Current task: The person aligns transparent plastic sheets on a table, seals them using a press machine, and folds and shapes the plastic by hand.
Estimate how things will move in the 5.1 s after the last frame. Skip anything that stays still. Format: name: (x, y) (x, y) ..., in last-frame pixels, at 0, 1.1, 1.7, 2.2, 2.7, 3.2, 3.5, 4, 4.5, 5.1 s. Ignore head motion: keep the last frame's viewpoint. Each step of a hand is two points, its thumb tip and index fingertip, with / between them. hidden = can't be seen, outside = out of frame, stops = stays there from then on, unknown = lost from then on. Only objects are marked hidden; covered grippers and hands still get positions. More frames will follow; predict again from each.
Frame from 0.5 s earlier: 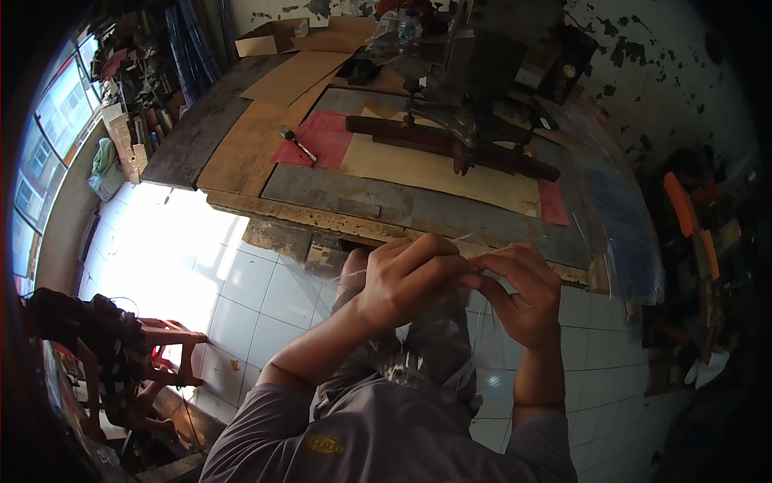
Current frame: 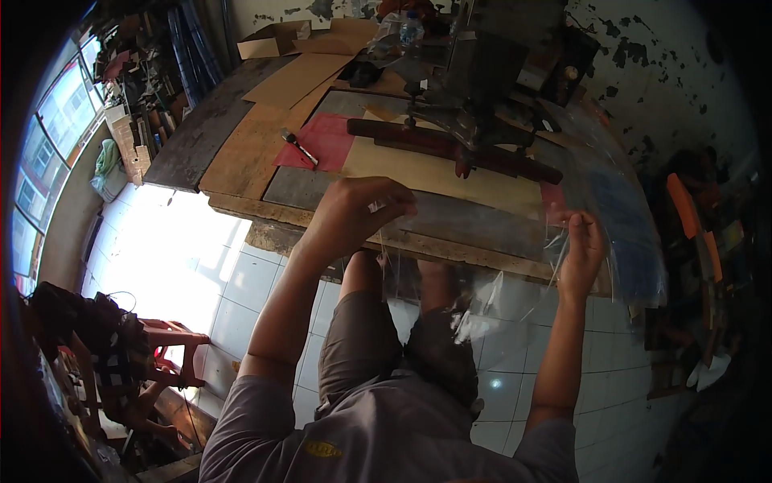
transparent plastic sheet: (470, 268) (443, 256) (444, 260) (443, 259) (451, 253) (440, 244) (430, 246) (439, 255) (445, 254) (445, 252)
left hand: (409, 212)/(406, 200) (397, 188)/(399, 175) (391, 184)/(401, 183) (386, 180)/(393, 178) (371, 167)/(381, 161) (337, 157)/(348, 151) (338, 159)/(348, 151) (339, 164)/(350, 156) (345, 169)/(359, 164) (345, 167)/(358, 163)
right hand: (575, 216)/(564, 213) (534, 218)/(528, 219) (534, 224)/(538, 222) (530, 221)/(524, 223) (552, 211)/(551, 212) (538, 218)/(538, 196) (526, 235)/(534, 224) (549, 213)/(548, 215) (553, 212)/(550, 213) (552, 213)/(551, 209)

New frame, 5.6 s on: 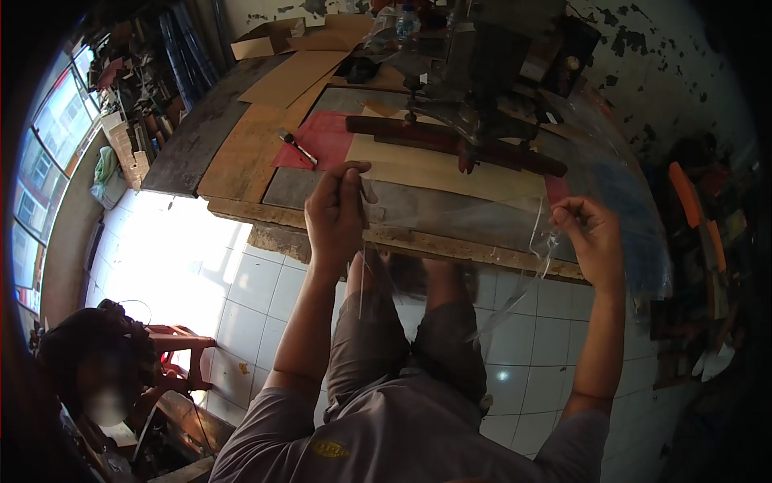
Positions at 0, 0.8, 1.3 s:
left hand: (351, 171)/(367, 168) (383, 164)/(395, 163) (361, 155)/(369, 153)
right hand: (556, 210)/(554, 208) (573, 203)/(571, 204) (569, 209)/(564, 209)

